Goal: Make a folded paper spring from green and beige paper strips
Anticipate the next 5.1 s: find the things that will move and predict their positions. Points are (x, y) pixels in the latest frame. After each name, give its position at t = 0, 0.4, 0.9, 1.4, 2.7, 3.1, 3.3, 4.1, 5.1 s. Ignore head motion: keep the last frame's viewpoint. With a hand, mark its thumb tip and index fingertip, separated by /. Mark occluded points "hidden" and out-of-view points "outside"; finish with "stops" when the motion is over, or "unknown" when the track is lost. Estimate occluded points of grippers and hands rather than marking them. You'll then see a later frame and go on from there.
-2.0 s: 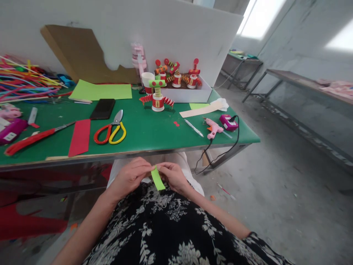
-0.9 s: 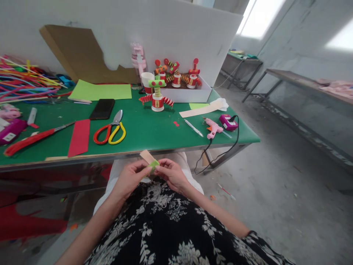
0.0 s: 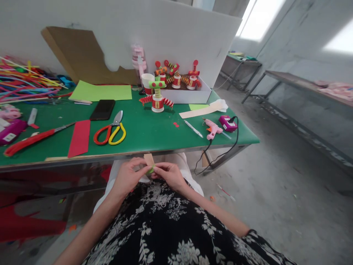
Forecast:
green and beige folded paper strips: (150, 166) (152, 170) (155, 172) (154, 166) (152, 162) (153, 162) (154, 163) (152, 165) (156, 166)
left hand: (152, 165)/(151, 167) (149, 167)/(155, 166) (148, 171)/(156, 167) (156, 171)/(154, 168) (158, 164)/(156, 170) (158, 166)/(152, 178) (158, 168)/(152, 179) (154, 166)/(153, 167) (146, 162)/(151, 158)
right hand: (153, 168)/(151, 167) (154, 165)/(153, 168) (153, 167)/(152, 167) (158, 162)/(158, 160) (156, 162)/(156, 164) (155, 163)/(156, 166) (156, 165)/(158, 167) (154, 166)/(153, 168) (158, 161)/(157, 162)

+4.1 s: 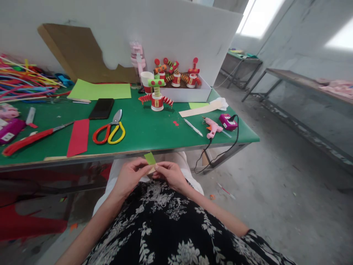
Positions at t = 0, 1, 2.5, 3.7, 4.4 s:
green and beige folded paper strips: (152, 164) (156, 165) (153, 166) (154, 172) (152, 166)
left hand: (154, 165)/(153, 166) (146, 161)/(151, 157) (155, 165)/(150, 167) (147, 171)/(158, 169) (155, 165)/(153, 168)
right hand: (154, 165)/(153, 167) (157, 160)/(157, 161) (154, 165)/(156, 165) (155, 166)/(156, 168) (155, 162)/(157, 164)

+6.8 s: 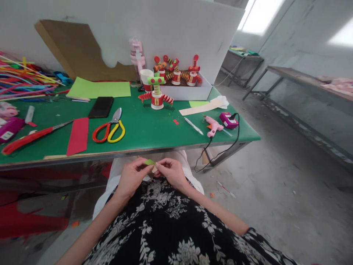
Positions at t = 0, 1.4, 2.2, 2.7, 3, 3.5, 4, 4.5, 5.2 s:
green and beige folded paper strips: (153, 166) (154, 159) (156, 164) (155, 162) (154, 161) (150, 162) (145, 156) (148, 160) (145, 160)
pink hot glue gun: (213, 125) (213, 125) (213, 125) (213, 125) (213, 125) (213, 125) (213, 125) (215, 123) (186, 148)
left hand: (153, 162)/(154, 166) (155, 159)/(152, 167) (154, 160)/(155, 159) (157, 164)/(153, 161) (157, 160)/(155, 162) (159, 162)/(156, 162) (154, 157)/(149, 158) (157, 163)/(152, 161) (152, 159)/(148, 161)
right hand: (153, 163)/(156, 166) (155, 157)/(155, 158) (155, 157)/(155, 162) (158, 161)/(156, 159) (154, 163)/(158, 161) (154, 164)/(159, 159) (217, 132)/(217, 137) (215, 127)/(216, 133) (191, 153)/(185, 155)

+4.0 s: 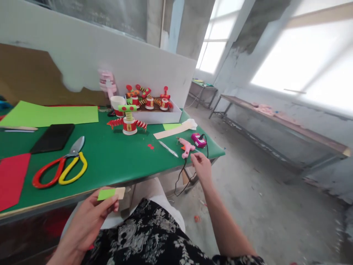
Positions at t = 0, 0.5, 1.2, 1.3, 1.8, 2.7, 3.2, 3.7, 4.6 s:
pink hot glue gun: (187, 147) (186, 143) (158, 176) (157, 177) (146, 187) (145, 188) (144, 189) stops
right hand: (188, 153)/(189, 157) (186, 147)/(188, 153) (164, 181)/(159, 182) (161, 179)/(156, 186) (145, 196)/(144, 196) stops

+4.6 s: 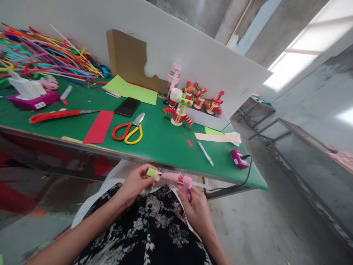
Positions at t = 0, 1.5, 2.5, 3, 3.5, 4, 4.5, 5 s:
green and beige folded paper strips: (153, 174) (150, 172) (155, 182) (160, 184) (161, 179) (160, 183) (159, 178) (162, 182)
pink hot glue gun: (181, 181) (231, 163) (226, 166) stops
left hand: (162, 178)/(158, 172) (159, 177)/(157, 170) (155, 183)/(154, 183) (153, 185)/(161, 185) (157, 176)/(157, 174) (161, 184)/(156, 191) (164, 177)/(158, 184) (152, 180)/(160, 168)
right hand: (179, 190)/(175, 188) (228, 166)/(228, 177) (154, 184)/(157, 185) (159, 180)/(160, 184) (165, 175)/(163, 177) (161, 181)/(161, 183) (175, 167)/(160, 174) (178, 170)/(165, 170)

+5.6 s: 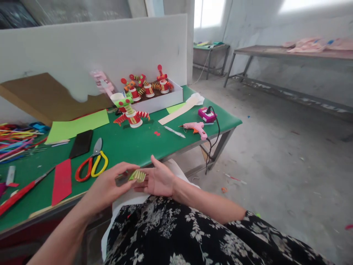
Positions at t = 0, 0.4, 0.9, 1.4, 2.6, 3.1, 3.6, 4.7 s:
green and beige folded paper strips: (138, 176) (94, 100) (121, 92) (123, 94) (123, 94) (122, 94) (117, 89) (123, 143)
left hand: (135, 177)/(138, 168) (93, 98)/(97, 99) (119, 92)/(122, 90) (123, 97)/(125, 92) (121, 95)/(124, 90) (120, 95)/(124, 90) (116, 89)/(118, 85) (104, 150)/(106, 140)
right hand: (152, 155)/(132, 171) (108, 132)/(110, 142) (108, 144)/(116, 148) (108, 144)/(117, 148) (108, 142)/(115, 147) (108, 141)/(115, 147) (111, 136)/(115, 142) (126, 135)/(116, 143)

